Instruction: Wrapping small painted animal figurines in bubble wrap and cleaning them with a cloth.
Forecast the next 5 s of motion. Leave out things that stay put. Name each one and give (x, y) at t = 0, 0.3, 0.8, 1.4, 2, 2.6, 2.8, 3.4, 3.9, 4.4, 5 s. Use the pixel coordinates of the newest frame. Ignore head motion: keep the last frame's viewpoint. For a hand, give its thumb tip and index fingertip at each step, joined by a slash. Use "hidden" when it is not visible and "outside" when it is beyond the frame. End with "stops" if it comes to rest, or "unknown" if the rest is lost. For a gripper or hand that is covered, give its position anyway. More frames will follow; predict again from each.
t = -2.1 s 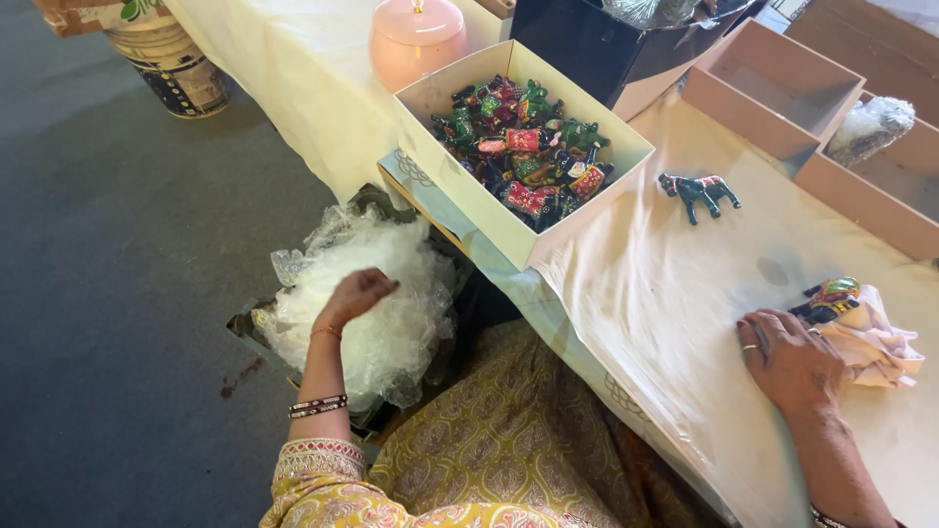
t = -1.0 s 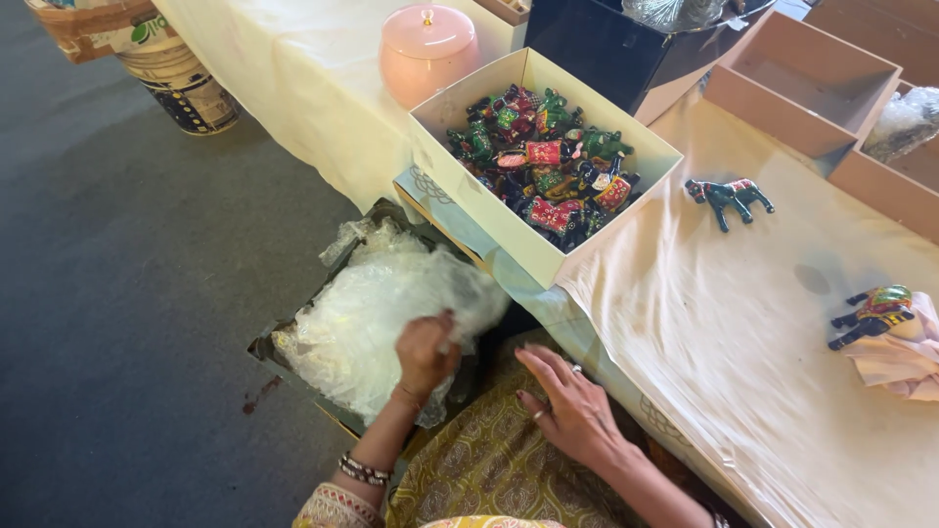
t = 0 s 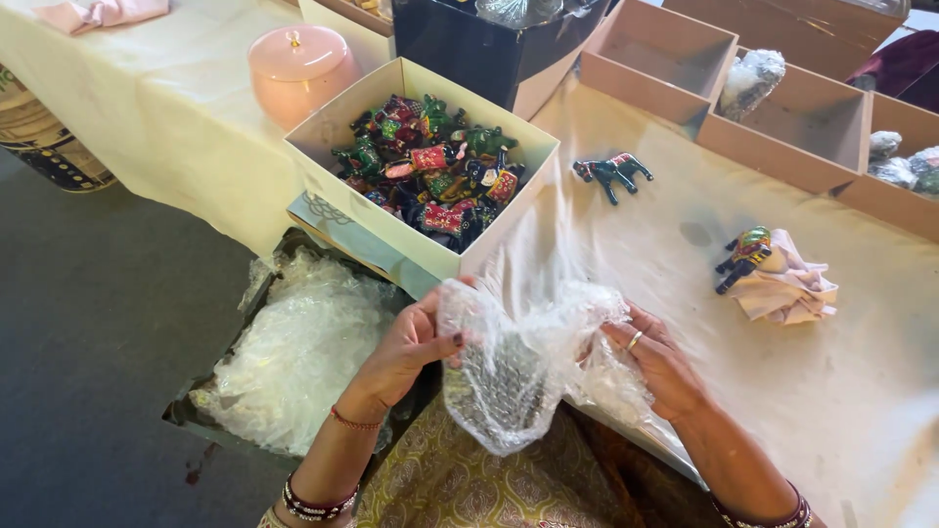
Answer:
clear bubble wrap sheet: (531, 356) (519, 345) (478, 399) (353, 266) (399, 291) hidden hidden hidden hidden hidden hidden
clear bubble wrap piece: hidden hidden hidden hidden hidden hidden hidden (377, 326) (436, 339) (413, 352) (517, 332)
left hand: (463, 338)/(476, 285) (419, 292)/(422, 282) (491, 407)/(517, 348) (374, 270)/(326, 249) (425, 294)/(414, 301) (359, 298)/(327, 291) (317, 289)/(318, 293) (375, 320)/(374, 318) (436, 370)/(432, 359) (333, 322)/(331, 310) (328, 318)/(316, 312)
right hand: (609, 325)/(590, 311) (628, 325)/(616, 306) (492, 397)/(494, 384) (477, 422)/(466, 394) (475, 429)/(470, 411) (477, 428)/(473, 418) (479, 428)/(476, 419) (468, 410)/(463, 397) (459, 365)/(430, 338) (472, 372)/(459, 359) (601, 328)/(585, 315)

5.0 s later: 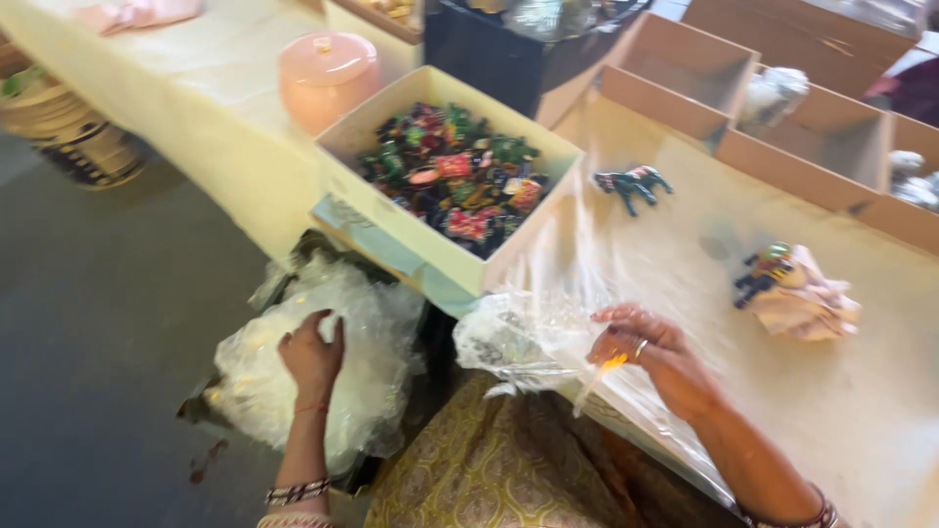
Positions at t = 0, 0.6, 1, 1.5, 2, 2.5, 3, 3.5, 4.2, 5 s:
clear bubble wrap piece: (531, 340) (592, 326) (612, 324) (559, 384) (478, 389) (467, 393) (469, 394) (471, 384) (443, 348) (450, 338)
left hand: (341, 320)/(329, 313) (350, 304)/(343, 299) (319, 314)/(307, 310) (369, 344)/(340, 316) (347, 319)/(344, 314) (386, 335)/(366, 319) (362, 318)/(353, 317) (370, 320)/(365, 322) (395, 342)/(396, 336) (419, 352)/(417, 312)
right hand: (615, 338)/(599, 325) (654, 315)/(641, 316) (669, 310)/(654, 311) (623, 351)/(605, 334) (521, 389)/(505, 369) (499, 383)/(491, 378) (502, 384)/(496, 380) (508, 375)/(499, 364) (460, 349)/(455, 337) (475, 351)/(462, 335)

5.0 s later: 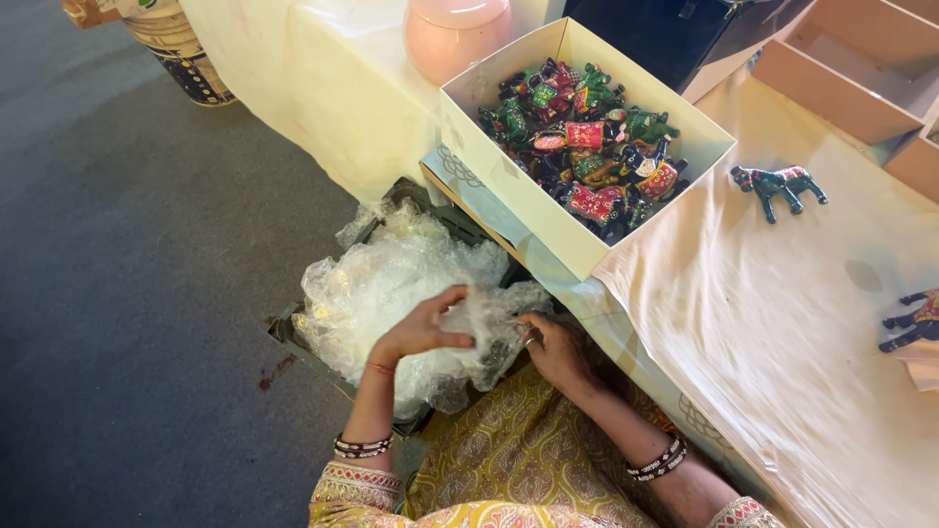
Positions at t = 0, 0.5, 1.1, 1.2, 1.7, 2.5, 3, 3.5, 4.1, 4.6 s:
clear bubble wrap piece: (506, 323) (498, 344) (516, 340) (522, 347) (498, 321) (505, 343) (505, 343) (531, 311) (564, 330) (649, 335)
crumpled bubble wrap sheet: hidden (429, 269) (440, 275) (461, 287) (469, 299) (486, 335) (487, 347) (467, 319) (426, 288) hidden
left hand: (476, 333)/(479, 291) (406, 265)/(408, 261) (399, 279)/(404, 261) (413, 285)/(414, 268) (432, 291)/(439, 282) (485, 342)/(501, 307) (490, 336)/(507, 290) (459, 303)/(463, 295) (406, 270)/(403, 265) (418, 273)/(414, 261)
right hand: (529, 341)/(519, 322) (541, 329)/(530, 318) (548, 325)/(550, 321) (538, 327)/(531, 324) (522, 333)/(517, 336) (544, 353)/(537, 332) (531, 336)/(533, 313) (562, 344)/(549, 319) (631, 333)/(608, 350) (729, 352)/(710, 338)

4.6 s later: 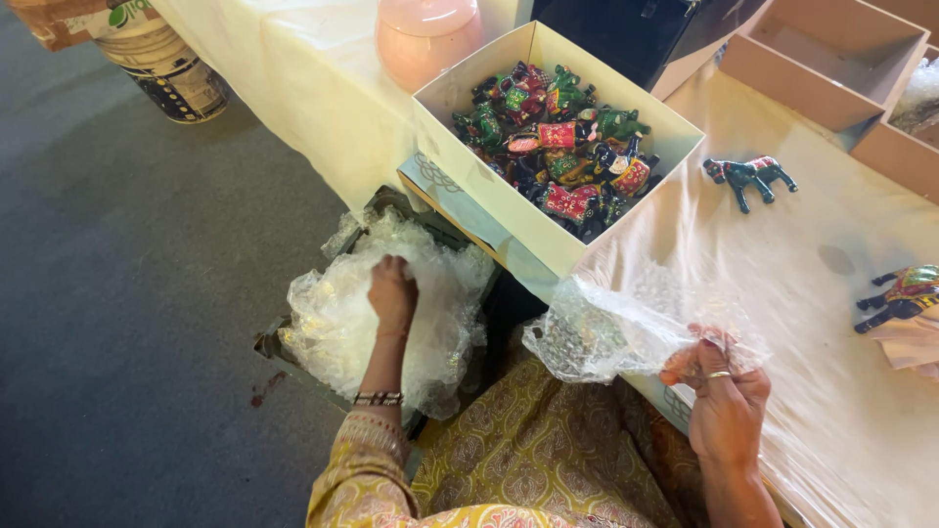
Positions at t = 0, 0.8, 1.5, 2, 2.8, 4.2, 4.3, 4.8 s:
clear bubble wrap piece: (634, 330) (731, 379) (807, 350) (743, 313) (751, 285) (743, 331) (753, 329) (761, 310)
painted figurine with green and yellow saddle: (901, 295) (901, 295) (891, 297) (885, 298) (845, 309) outside outside outside
pale pink cloth: (910, 342) (910, 342) (910, 342) (910, 342) (871, 334) outside outside outside
left hand: (407, 277)/(403, 265) (411, 290)/(390, 253) (418, 300)/(399, 271) (444, 241)/(445, 230) (758, 243)/(754, 249) (756, 270)/(770, 247) (754, 270)/(768, 242) (745, 264)/(749, 219)
right hand: (711, 344)/(693, 331) (809, 394)/(789, 392) (932, 345)/(907, 346) (827, 297)/(841, 287) (909, 326)/(935, 308) outside outside (826, 314)/(868, 316)

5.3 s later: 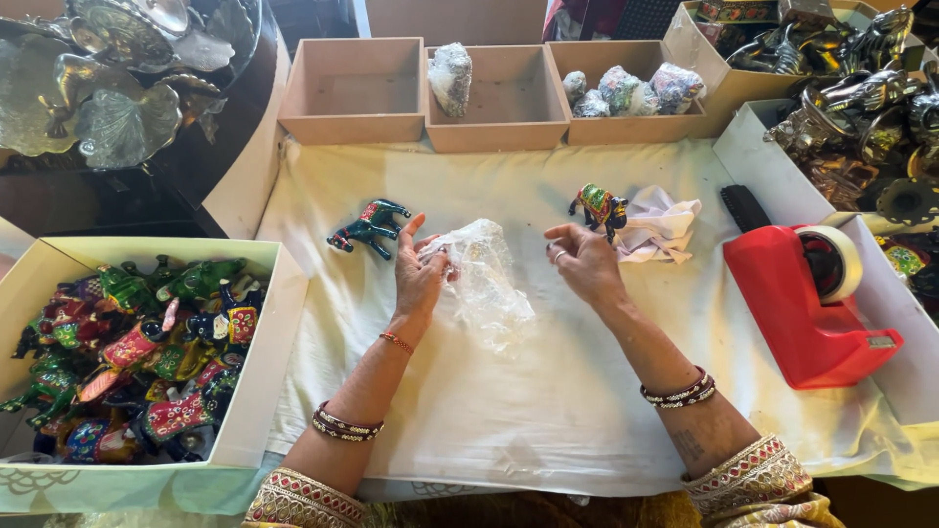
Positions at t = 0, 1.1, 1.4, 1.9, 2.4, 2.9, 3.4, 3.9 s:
clear bubble wrap piece: (481, 279) (501, 280) (500, 320) (501, 299) (487, 308) stops
left hand: (443, 253)/(423, 214) (425, 252)/(416, 219) (441, 238)/(427, 218) (493, 262)/(486, 258) (494, 261)/(488, 258) (508, 271)/(487, 276) (497, 267)/(492, 258) (499, 269)/(495, 260)
right hand: (547, 249)/(544, 239) (561, 234)/(565, 235) (528, 262)/(533, 260) (541, 234)/(524, 238) (510, 269)/(521, 248) (525, 252)/(526, 255) (514, 266)/(517, 260) (515, 268)/(516, 262)

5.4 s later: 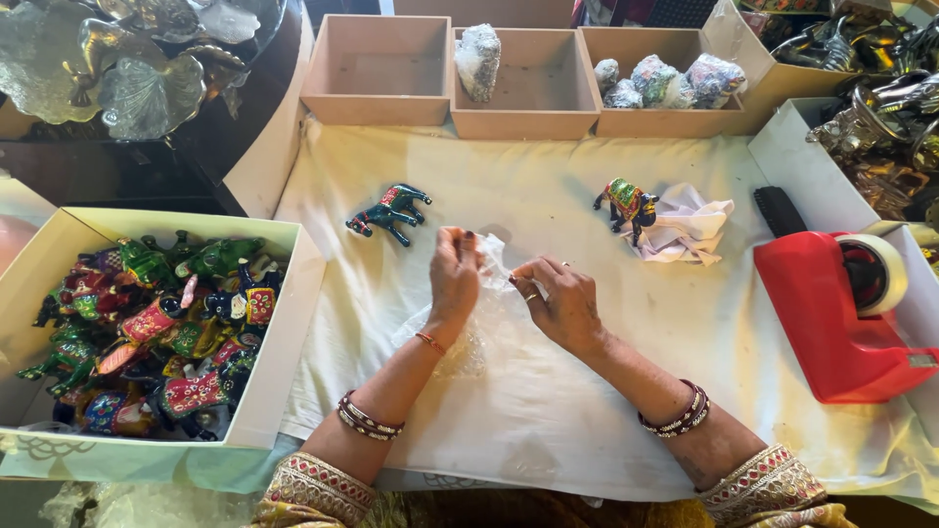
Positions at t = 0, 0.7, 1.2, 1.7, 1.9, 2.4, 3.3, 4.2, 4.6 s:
clear bubble wrap piece: (477, 301) (505, 315) (511, 316) (500, 319) (494, 315) (501, 315) (539, 312) (519, 296) (511, 310)
left hand: (473, 232)/(471, 239) (520, 273)/(510, 237) (523, 268)/(514, 255) (510, 264)/(512, 281) (500, 255)/(503, 275) (521, 272)/(513, 269) (557, 285)/(543, 285) (514, 262)/(514, 250) (534, 281)/(523, 264)
right hand: (518, 280)/(521, 276) (529, 264)/(540, 243) (537, 260)/(534, 251) (527, 272)/(527, 265) (523, 283)/(517, 281) (532, 265)/(531, 251) (588, 218)/(593, 229) (548, 250)/(554, 229) (539, 261)/(540, 254)

